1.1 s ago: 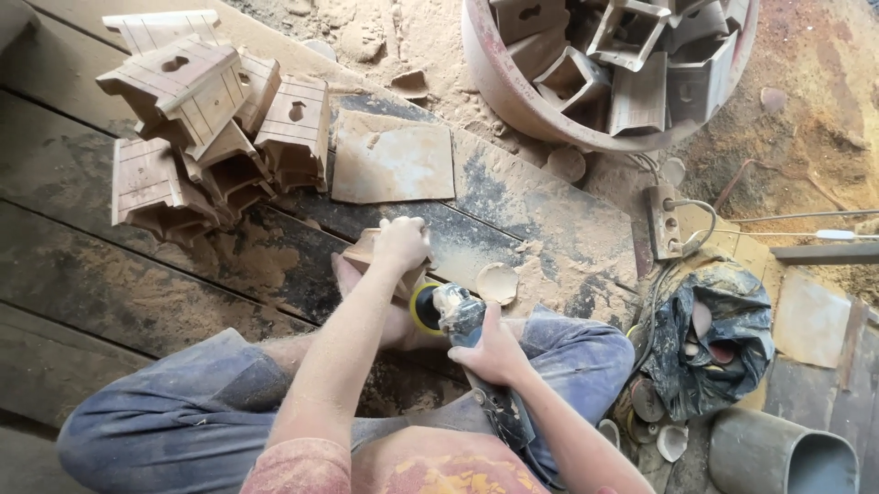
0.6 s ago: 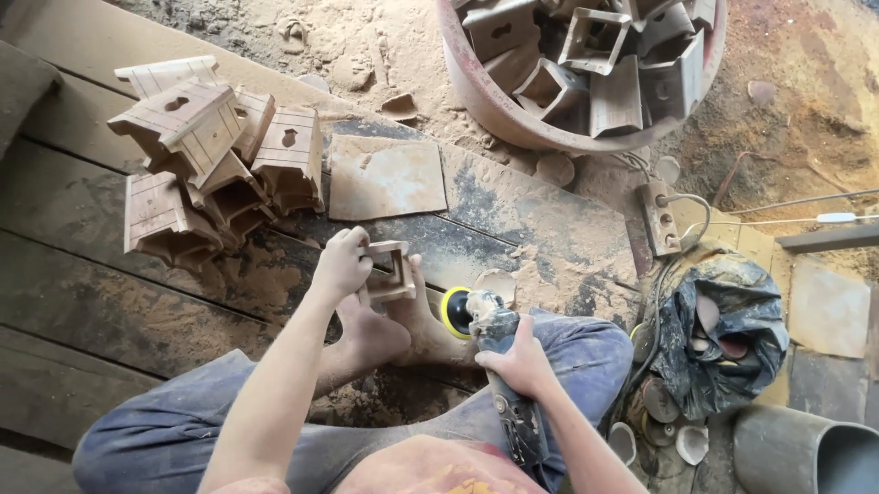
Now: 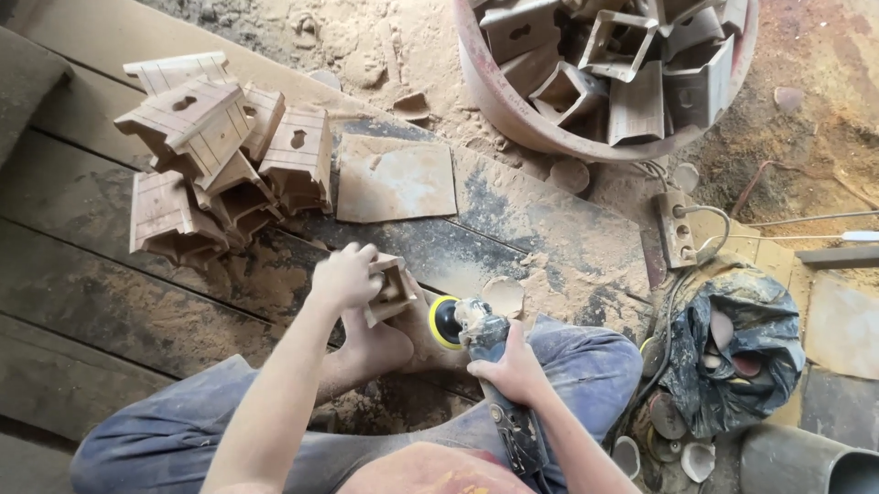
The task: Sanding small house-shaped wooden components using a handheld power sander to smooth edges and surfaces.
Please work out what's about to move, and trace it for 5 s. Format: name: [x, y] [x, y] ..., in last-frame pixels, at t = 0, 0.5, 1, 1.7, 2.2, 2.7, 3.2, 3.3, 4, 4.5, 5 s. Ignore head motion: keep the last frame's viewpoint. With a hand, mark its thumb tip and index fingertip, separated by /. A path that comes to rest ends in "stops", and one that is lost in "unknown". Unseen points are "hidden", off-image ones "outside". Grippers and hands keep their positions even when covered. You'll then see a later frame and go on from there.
power sander with yellow disc: [490, 351] [492, 348] [477, 346] [484, 347] [470, 346] [477, 347] [481, 350] [478, 345] [483, 345] [514, 365] [469, 362]
left hand: [378, 277]/[378, 263] [412, 259]/[414, 266] [411, 265]/[414, 272] [417, 265]/[418, 272] [419, 264]/[420, 271] [417, 265]/[419, 271] [417, 265]/[419, 272] [417, 265]/[419, 271] [421, 266]/[424, 272] [420, 251]/[404, 263] [418, 250]/[418, 260]
right hand: [471, 368]/[502, 331] [472, 362]/[502, 325] [457, 360]/[487, 324] [465, 363]/[496, 330] [452, 368]/[481, 327] [458, 362]/[490, 328] [458, 363]/[492, 330] [458, 363]/[491, 329] [460, 357]/[493, 326] [492, 380]/[524, 347] [448, 381]/[476, 336]

